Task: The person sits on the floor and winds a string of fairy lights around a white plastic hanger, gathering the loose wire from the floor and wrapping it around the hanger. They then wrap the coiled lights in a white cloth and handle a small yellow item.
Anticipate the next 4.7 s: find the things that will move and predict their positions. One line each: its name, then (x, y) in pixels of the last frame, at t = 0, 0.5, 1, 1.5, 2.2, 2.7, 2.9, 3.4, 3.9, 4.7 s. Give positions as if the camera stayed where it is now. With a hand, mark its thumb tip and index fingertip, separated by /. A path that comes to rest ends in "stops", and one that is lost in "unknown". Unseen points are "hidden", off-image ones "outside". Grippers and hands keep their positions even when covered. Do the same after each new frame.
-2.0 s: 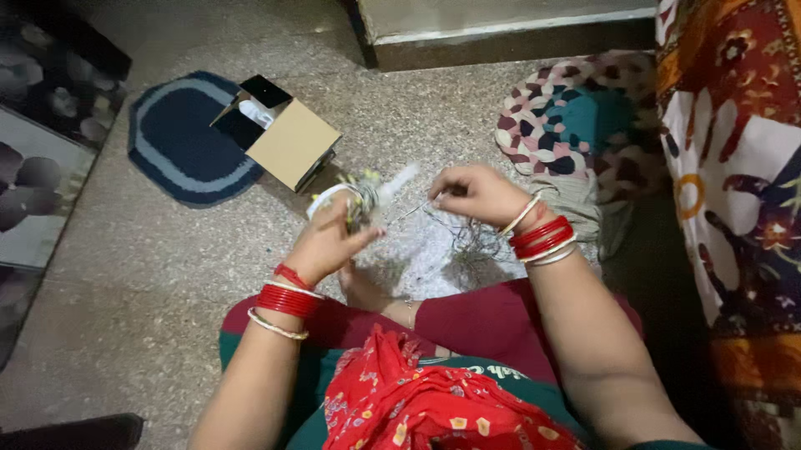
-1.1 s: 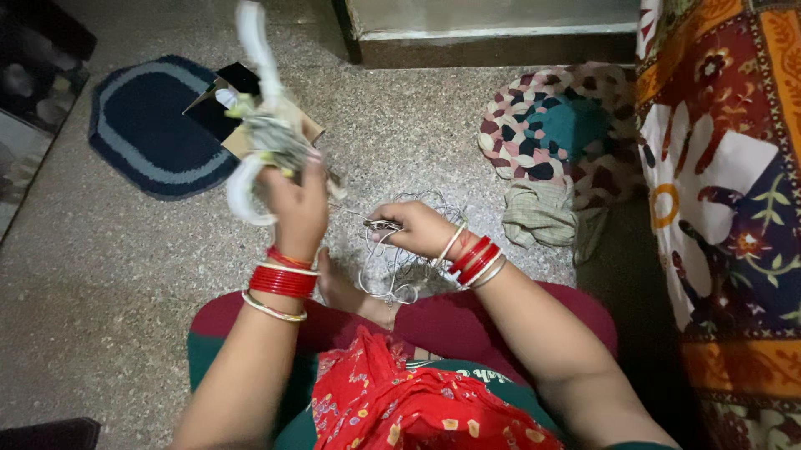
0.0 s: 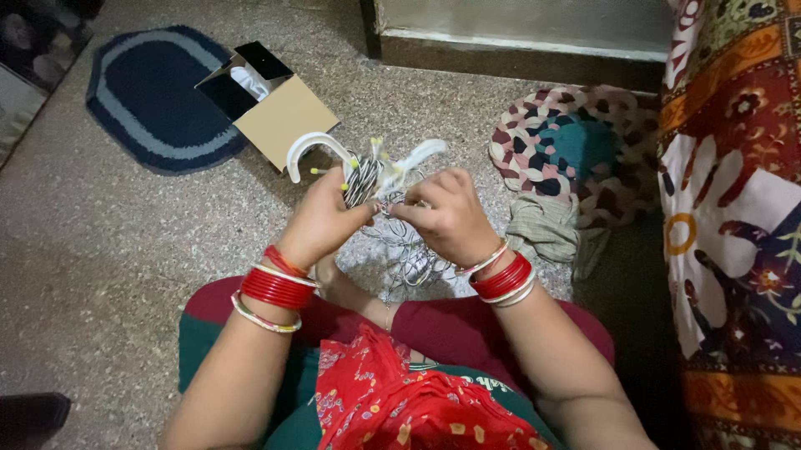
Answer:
white plastic hanger: (363, 179) (367, 186) (261, 130) (286, 154) (320, 175) (196, 170) (200, 169) (233, 163) (230, 163) (267, 164)
string of fairy lights: (394, 225) (390, 211) (391, 226) (430, 223) (405, 220) (411, 218) (417, 213) (392, 210) (398, 215) (411, 204)
left hand: (372, 209)/(361, 186) (371, 210)/(365, 184) (288, 152)/(259, 135) (311, 170)/(290, 162) (336, 186)/(320, 184) (193, 162)/(198, 162) (194, 163)/(199, 163) (243, 160)/(241, 158) (246, 159)/(245, 156) (283, 167)/(273, 156)
right hand: (405, 215)/(392, 211) (384, 248)/(382, 245) (415, 230)/(408, 231) (503, 157)/(506, 156) (387, 245)/(385, 240) (459, 207)/(458, 206) (522, 163)/(517, 160) (417, 198)/(413, 183) (384, 203)/(384, 203) (463, 172)/(460, 169)

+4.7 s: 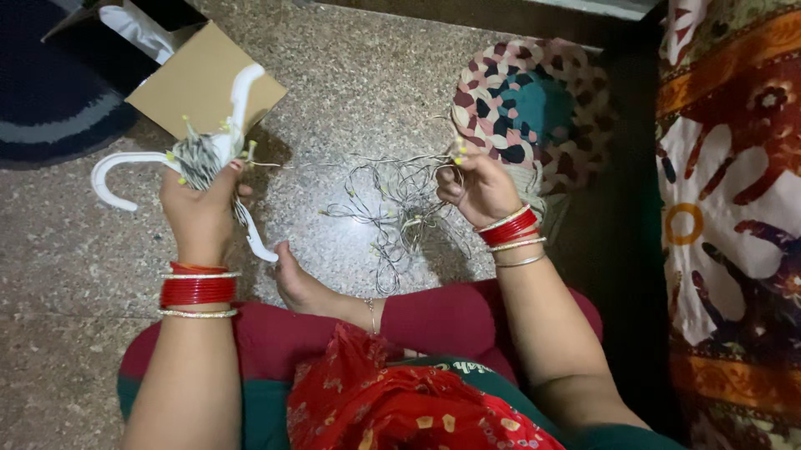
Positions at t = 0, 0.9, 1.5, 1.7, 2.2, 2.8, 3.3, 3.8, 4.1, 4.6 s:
white plastic hanger: (210, 160) (320, 215) (200, 151) (223, 157) (304, 180) (345, 218) (333, 214) (332, 207) (330, 198) (352, 209)
string of fairy lights: (403, 200) (391, 207) (360, 227) (376, 229) (391, 221) (385, 248) (377, 244) (371, 234) (373, 235) (391, 244)
left hand: (234, 163)/(217, 149) (316, 229)/(322, 203) (195, 153)/(176, 130) (282, 182)/(248, 148) (327, 222)/(300, 178) (364, 244)/(351, 204) (354, 228)/(343, 197) (354, 228)/(329, 193) (351, 229)/(325, 211) (375, 246)/(348, 212)
right hand: (462, 162)/(458, 158) (475, 123)/(483, 128) (354, 250)/(362, 240) (369, 234)/(374, 224) (414, 184)/(421, 179) (398, 261)/(391, 230) (375, 262)/(409, 231) (369, 235)/(378, 222) (386, 220)/(389, 211) (399, 199)/(404, 189)

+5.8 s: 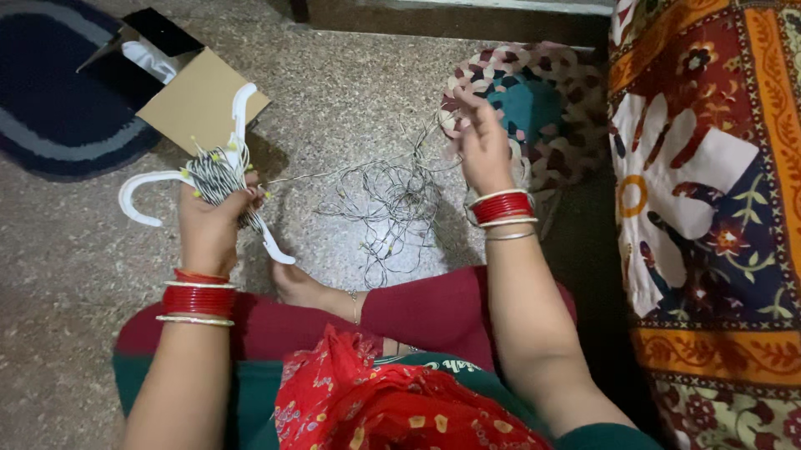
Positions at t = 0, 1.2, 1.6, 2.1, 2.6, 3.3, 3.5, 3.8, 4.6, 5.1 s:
white plastic hanger: (223, 175) (272, 183) (304, 209) (284, 192) (210, 159) (289, 166) (288, 166) (232, 154) (117, 191) (127, 183)
string of fairy lights: (394, 200) (362, 202) (367, 196) (362, 210) (351, 201) (341, 199) (349, 203) (365, 201) (402, 203) (407, 199)
left hand: (247, 192)/(225, 163) (279, 203)/(279, 176) (307, 225)/(310, 204) (283, 203)/(291, 187) (206, 158)/(207, 139) (291, 210)/(279, 168) (298, 204)/(282, 186) (274, 180)/(235, 156) (141, 179)/(87, 196) (154, 181)/(90, 185)
right hand: (466, 127)/(460, 97) (348, 200)/(346, 191) (386, 136)/(393, 140) (354, 189)/(362, 185) (329, 239)/(323, 217) (332, 199)/(325, 207) (354, 190)/(348, 206) (377, 196)/(386, 200) (573, 132)/(557, 126) (516, 121)/(519, 122)

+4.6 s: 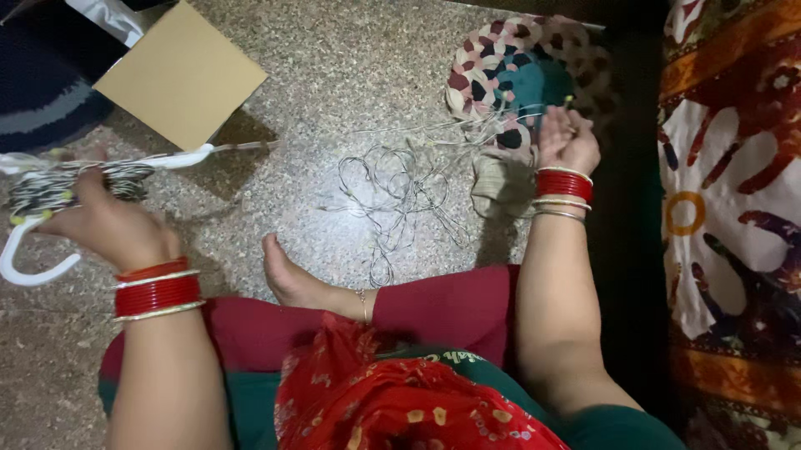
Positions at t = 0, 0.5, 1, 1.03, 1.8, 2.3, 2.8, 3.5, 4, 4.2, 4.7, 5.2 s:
white plastic hanger: (69, 185) (82, 176) (84, 162) (84, 163) (128, 146) (112, 147) (268, 178) (293, 200) (233, 150) (289, 167) (371, 237) (186, 139)
string of fairy lights: (400, 188) (410, 186) (401, 184) (401, 184) (404, 192) (405, 187) (410, 184) (392, 195) (383, 203) (387, 202) (423, 226) (376, 215)
left hand: (101, 171)/(27, 191) (119, 174)/(31, 180) (120, 157)/(41, 164) (120, 157)/(40, 163) (181, 148)/(102, 145) (164, 155)/(93, 149) (281, 197)/(272, 173) (275, 186)/(295, 186) (224, 161)/(226, 128) (316, 199)/(288, 167) (331, 224)/(372, 204) (127, 148)/(170, 94)
right hand: (588, 122)/(572, 113) (535, 108)/(535, 108) (447, 184)/(447, 173) (447, 179)/(449, 170) (466, 118)/(475, 112) (485, 98)/(484, 107) (614, 77)/(608, 92) (332, 228)/(318, 219) (327, 282)/(326, 251) (384, 236)/(378, 225) (423, 181)/(422, 173) (356, 207)/(347, 213)

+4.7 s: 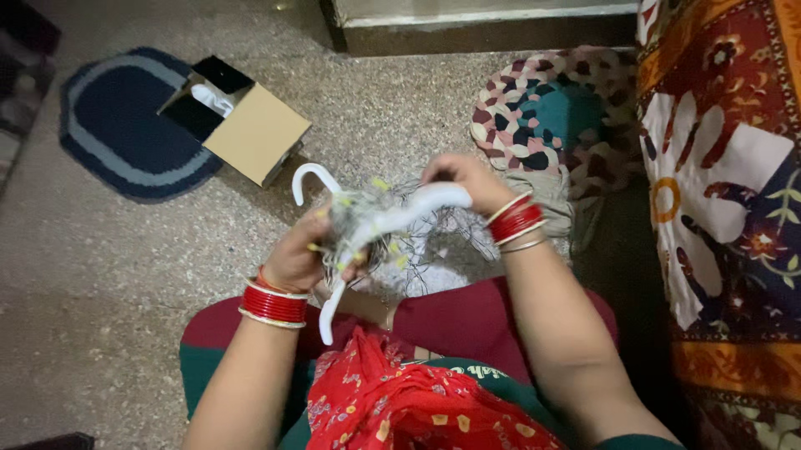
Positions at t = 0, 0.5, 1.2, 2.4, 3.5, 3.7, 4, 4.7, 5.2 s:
white plastic hanger: (360, 228) (232, 161) (264, 161) (343, 203) (365, 222) (331, 208) (312, 201) (224, 190) (100, 206)
string of fairy lights: (425, 231) (389, 225) (383, 230) (418, 228) (432, 231) (428, 227) (398, 228) (411, 216) (418, 217)
left hand: (325, 215)/(364, 204) (197, 166)/(226, 135) (241, 171)/(257, 134) (343, 220)/(352, 186) (377, 246)/(371, 218) (338, 227)/(339, 204) (314, 213)/(318, 192) (208, 197)/(225, 184) (66, 199)/(79, 204)
right hand: (422, 192)/(422, 186) (370, 218)/(366, 225) (368, 205)/(364, 202) (448, 149)/(446, 150) (462, 168)/(461, 157) (443, 151)/(449, 131) (383, 197)/(371, 202) (476, 123)/(457, 130) (579, 115)/(560, 113)

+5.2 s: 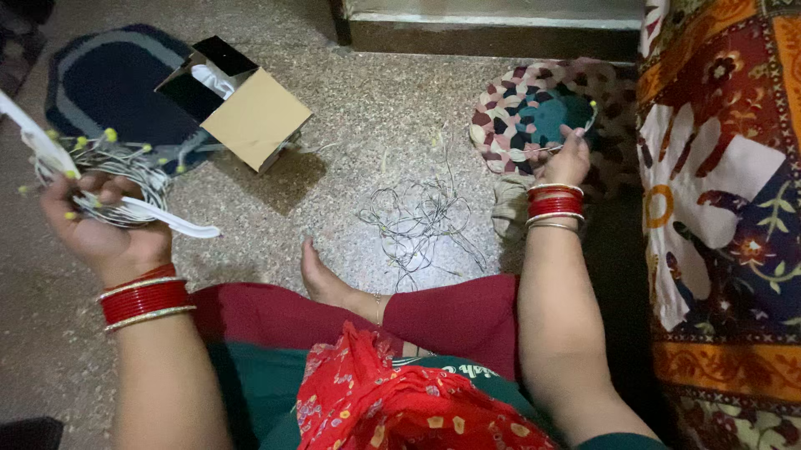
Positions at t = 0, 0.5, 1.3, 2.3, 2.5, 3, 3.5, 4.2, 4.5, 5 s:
white plastic hanger: (94, 185) (167, 171) (321, 203) (147, 183) (227, 146) (363, 211) (190, 132) (335, 183) (297, 173) (243, 160)
string of fairy lights: (416, 219) (420, 226) (391, 206) (385, 239) (400, 235) (427, 232) (401, 248) (428, 231) (417, 225) (420, 227)
left hand: (58, 175)/(72, 181) (166, 165)/(161, 162) (310, 199)/(325, 194) (131, 181)/(132, 168) (259, 164)/(257, 158) (367, 224)/(372, 210) (182, 127)/(192, 112) (350, 202)/(338, 190) (319, 184)/(308, 174) (269, 161)/(257, 155)
right hand: (581, 128)/(562, 125) (539, 135)/(559, 116) (342, 215)/(340, 165) (386, 245)/(399, 239) (404, 223)/(403, 216) (466, 164)/(466, 150) (385, 239)/(397, 234) (437, 184)/(440, 169) (425, 187)/(427, 173) (420, 181)/(417, 170)

